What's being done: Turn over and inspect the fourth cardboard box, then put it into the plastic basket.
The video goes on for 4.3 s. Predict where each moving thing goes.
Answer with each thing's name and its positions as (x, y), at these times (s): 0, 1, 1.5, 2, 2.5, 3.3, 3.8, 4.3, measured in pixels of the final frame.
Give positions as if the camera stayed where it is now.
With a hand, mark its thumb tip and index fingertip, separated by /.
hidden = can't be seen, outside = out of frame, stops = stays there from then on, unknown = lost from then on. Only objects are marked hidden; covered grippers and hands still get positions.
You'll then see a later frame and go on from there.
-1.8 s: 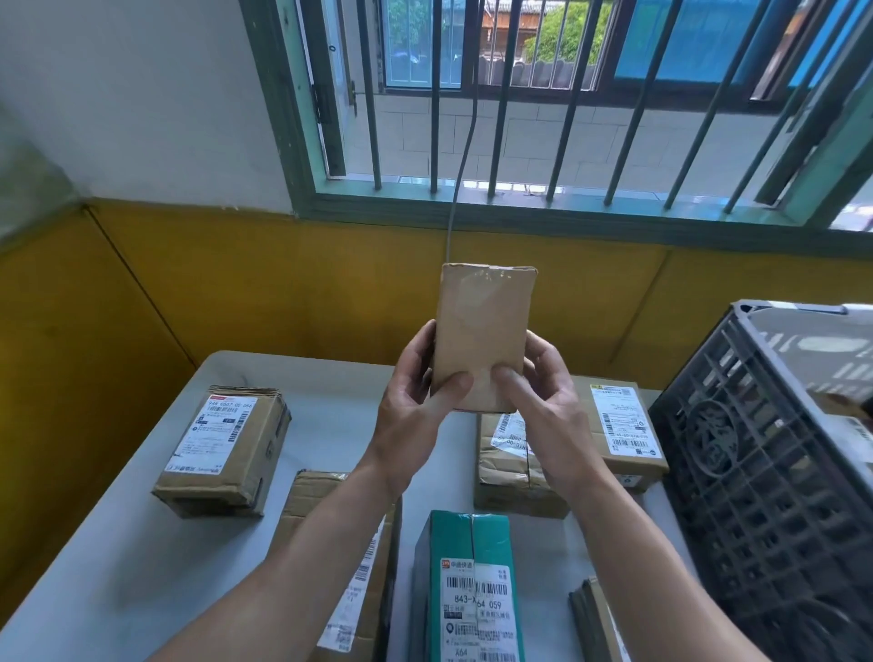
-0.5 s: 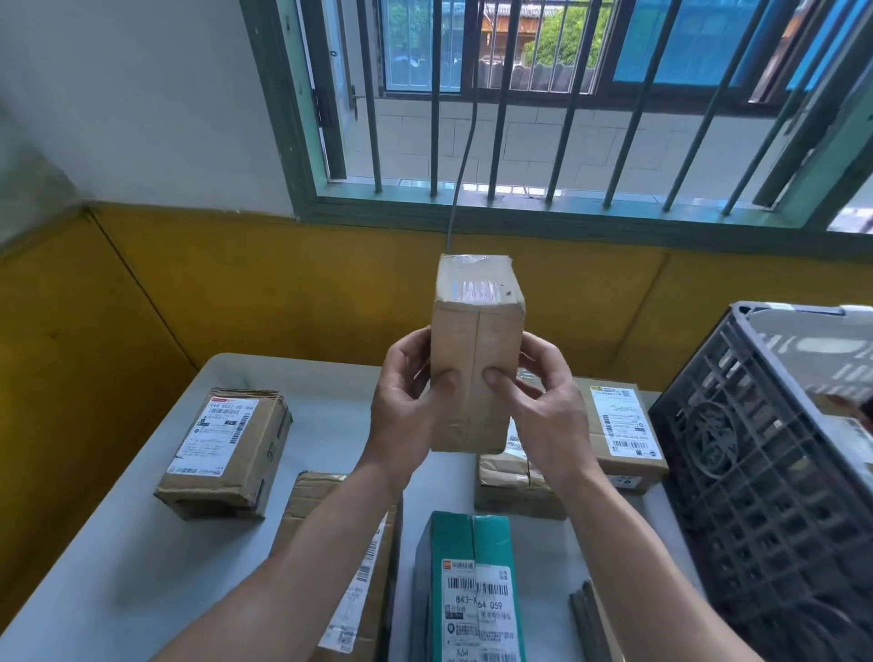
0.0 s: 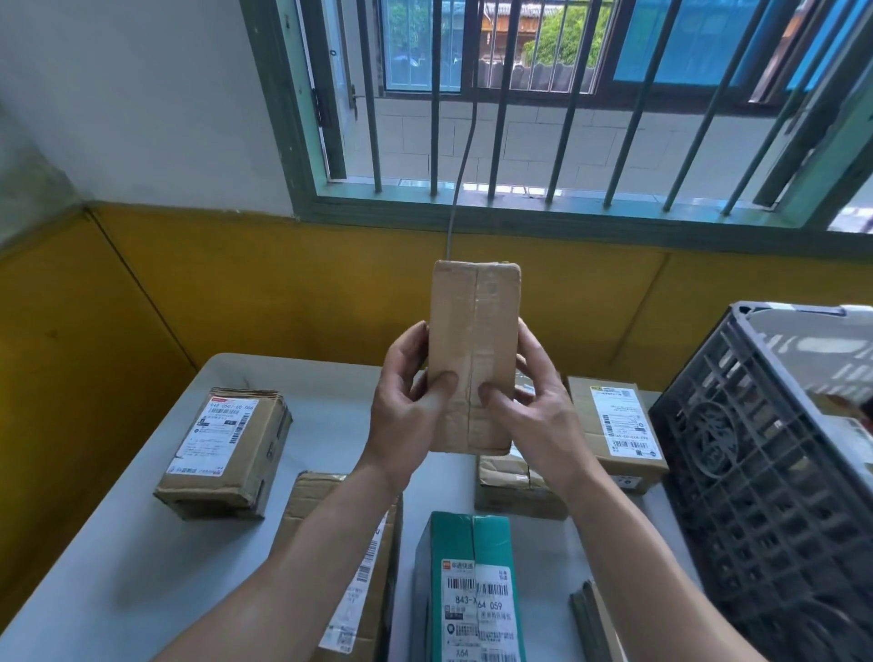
taped cardboard box with white label: (473, 355) (464, 334) (466, 342) (475, 364) (493, 398) (480, 385) (498, 414) (618, 555)
left hand: (455, 366)/(432, 320) (478, 383)/(422, 315) (486, 379)/(423, 330) (443, 368)/(433, 354) (422, 371)/(461, 386) (381, 362)/(389, 364) (409, 405)/(421, 392) (442, 525)/(457, 476)
right hand: (481, 385)/(508, 315) (482, 370)/(498, 316) (482, 371)/(469, 327) (501, 354)/(501, 310) (561, 328)/(581, 323) (564, 360)/(566, 363) (588, 393)/(584, 399) (752, 486)/(730, 494)

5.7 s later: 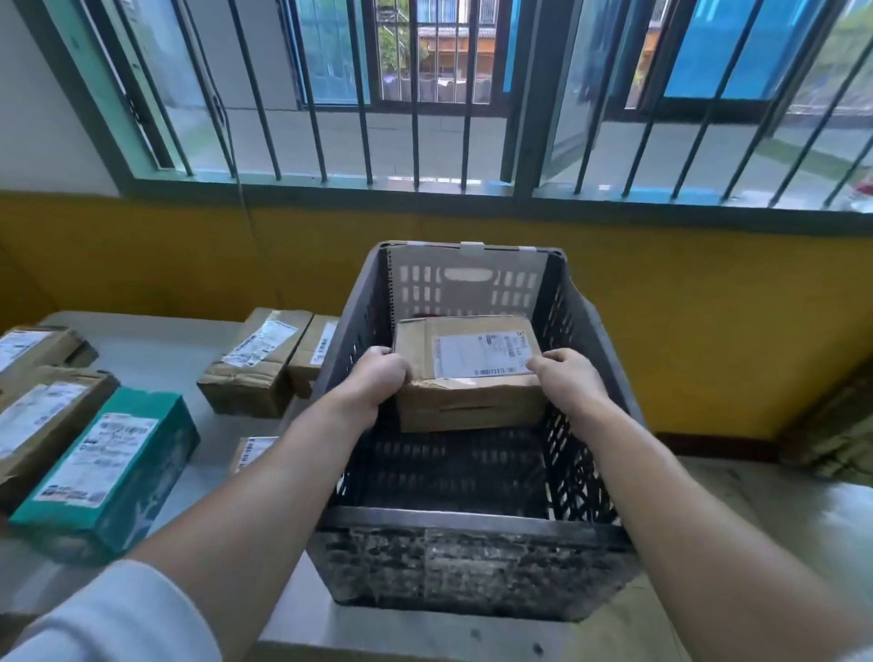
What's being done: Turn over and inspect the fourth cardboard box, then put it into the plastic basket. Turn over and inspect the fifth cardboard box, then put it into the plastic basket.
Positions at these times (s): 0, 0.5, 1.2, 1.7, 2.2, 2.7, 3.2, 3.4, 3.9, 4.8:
taped cardboard box with white label: (468, 370) (467, 417) (462, 419) (462, 420) (386, 422) (386, 422) hidden hidden hidden hidden
printed cardboard box with red-marked label: (38, 351) (38, 351) (38, 351) (38, 351) (38, 351) (38, 351) (38, 351) (38, 351) (47, 373) (94, 300)
left hand: (407, 383)/(411, 368) (405, 404)/(407, 404) (422, 407)/(412, 402) (433, 368)/(433, 360) (278, 291)/(295, 279) (32, 325)/(53, 318) outside outside outside outside
right hand: (529, 353)/(531, 358) (520, 401)/(526, 412) (506, 411)/(510, 419) (502, 369)/(499, 371) (359, 284)/(350, 275) (117, 303)/(113, 298) (41, 285)/(43, 286) (21, 295)/(23, 298) outside/(21, 329) (29, 282)/(33, 270)

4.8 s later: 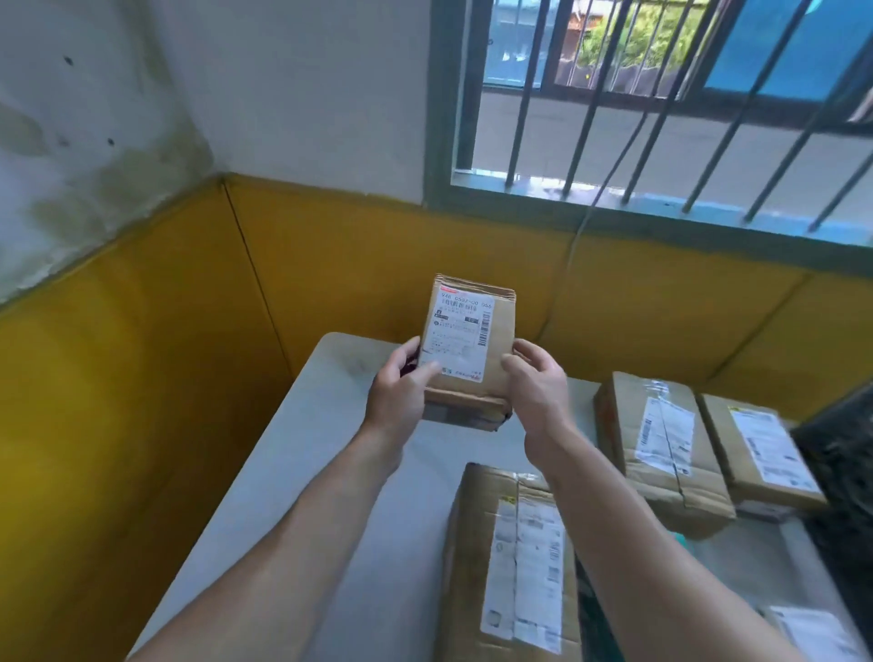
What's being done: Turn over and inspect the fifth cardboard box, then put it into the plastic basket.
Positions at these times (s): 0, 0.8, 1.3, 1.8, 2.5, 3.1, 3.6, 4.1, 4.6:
printed cardboard box with red-marked label: (467, 351) (600, 350) (585, 353) (586, 369) (588, 377) (585, 370) (583, 362) stops
left hand: (438, 349)/(434, 333) (648, 375)/(594, 336) (628, 360)/(567, 324) (611, 345)/(579, 337) (609, 322)/(583, 326) (627, 309)/(591, 305) (603, 324)/(579, 302) (599, 330)/(577, 304) (601, 316)/(585, 312)
right hand: (503, 356)/(507, 339) (672, 376)/(688, 338) (654, 363)/(661, 336) (653, 356)/(662, 335) (670, 338)/(670, 327) (671, 340)/(680, 316) (682, 331)/(676, 318) (668, 341)/(672, 326) (672, 344)/(674, 323)

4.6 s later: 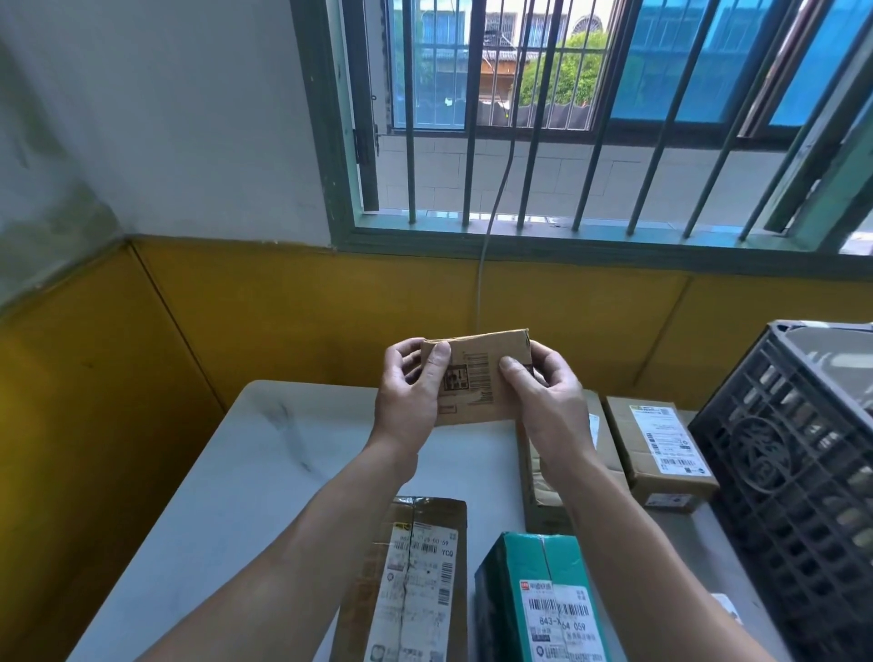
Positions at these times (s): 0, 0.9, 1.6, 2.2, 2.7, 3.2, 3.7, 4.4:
printed cardboard box with red-marked label: (476, 377) (472, 371) (471, 368) (473, 372) (474, 380) (475, 392) (479, 403) (484, 404)
left hand: (438, 340)/(430, 337) (431, 346)/(425, 323) (439, 350)/(427, 325) (449, 365)/(426, 333) (442, 356)/(418, 340) (446, 361)/(422, 342) (444, 351)/(431, 341) (430, 339)/(431, 340)
right hand: (508, 358)/(516, 338) (510, 350)/(519, 326) (504, 365)/(509, 337) (504, 364)/(511, 348) (500, 363)/(516, 351) (502, 363)/(516, 360) (511, 356)/(520, 343) (518, 338)/(526, 346)

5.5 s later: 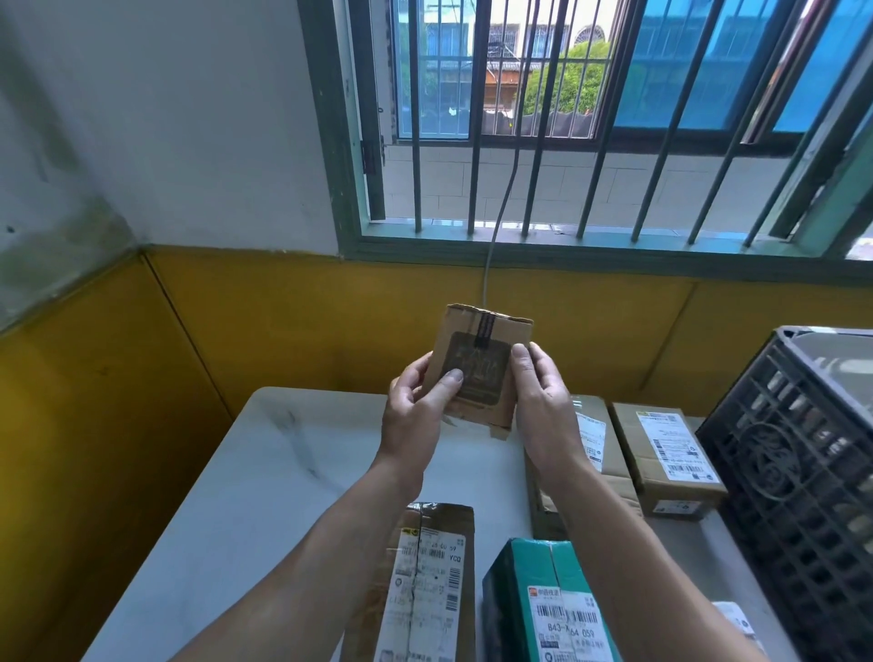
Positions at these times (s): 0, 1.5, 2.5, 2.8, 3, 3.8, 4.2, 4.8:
printed cardboard box with red-marked label: (479, 367) (473, 383) (478, 398) (479, 399) (479, 399) (475, 382) (472, 380) (475, 389)
left hand: (457, 361)/(442, 348) (454, 369)/(431, 346) (460, 368)/(435, 350) (456, 357)/(439, 342) (454, 356)/(444, 352) (455, 365)/(442, 350) (453, 373)/(435, 335) (440, 355)/(429, 337)
right hand: (519, 348)/(516, 335) (492, 378)/(508, 349) (495, 376)/(511, 360) (496, 371)/(510, 347) (498, 363)/(511, 357) (506, 372)/(504, 358) (505, 368)/(508, 352) (503, 377)/(508, 355)

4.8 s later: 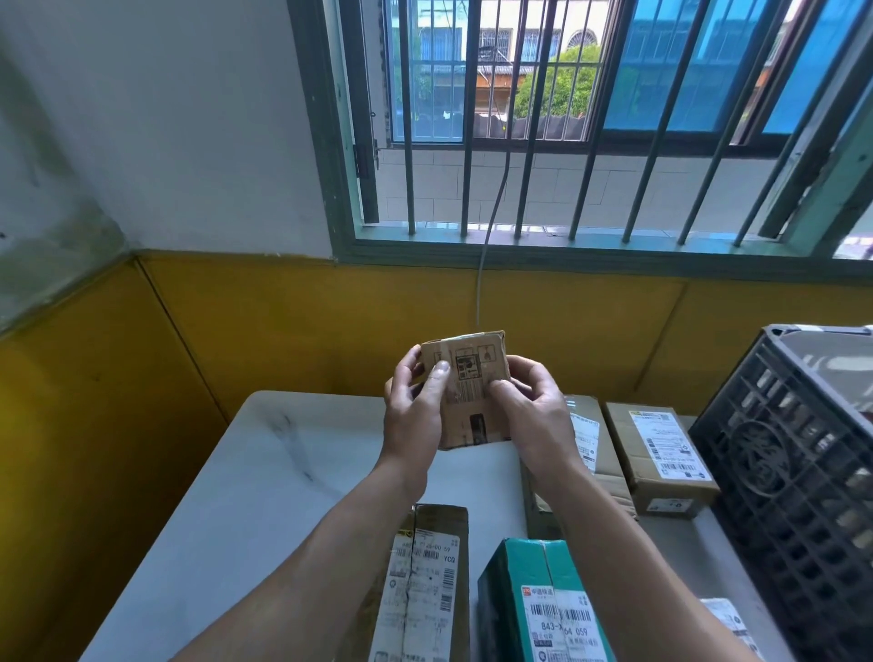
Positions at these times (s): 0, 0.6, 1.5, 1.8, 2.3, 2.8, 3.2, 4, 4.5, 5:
printed cardboard box with red-marked label: (467, 389) (466, 394) (463, 382) (461, 375) (476, 420) (507, 397) (536, 426) (742, 483) outside outside
left hand: (432, 356)/(421, 339) (430, 355)/(427, 345) (473, 376)/(420, 364) (489, 375)/(417, 357) (492, 453)/(444, 368) (502, 425)/(421, 356) (529, 450)/(444, 391) (753, 550)/(586, 444) outside outside
right hand: (494, 377)/(499, 356) (492, 362)/(501, 356) (527, 383)/(512, 366) (514, 386)/(507, 369) (520, 337)/(545, 329) (554, 359)/(562, 361) (585, 390)/(583, 388) (844, 424)/(801, 405) outside outside

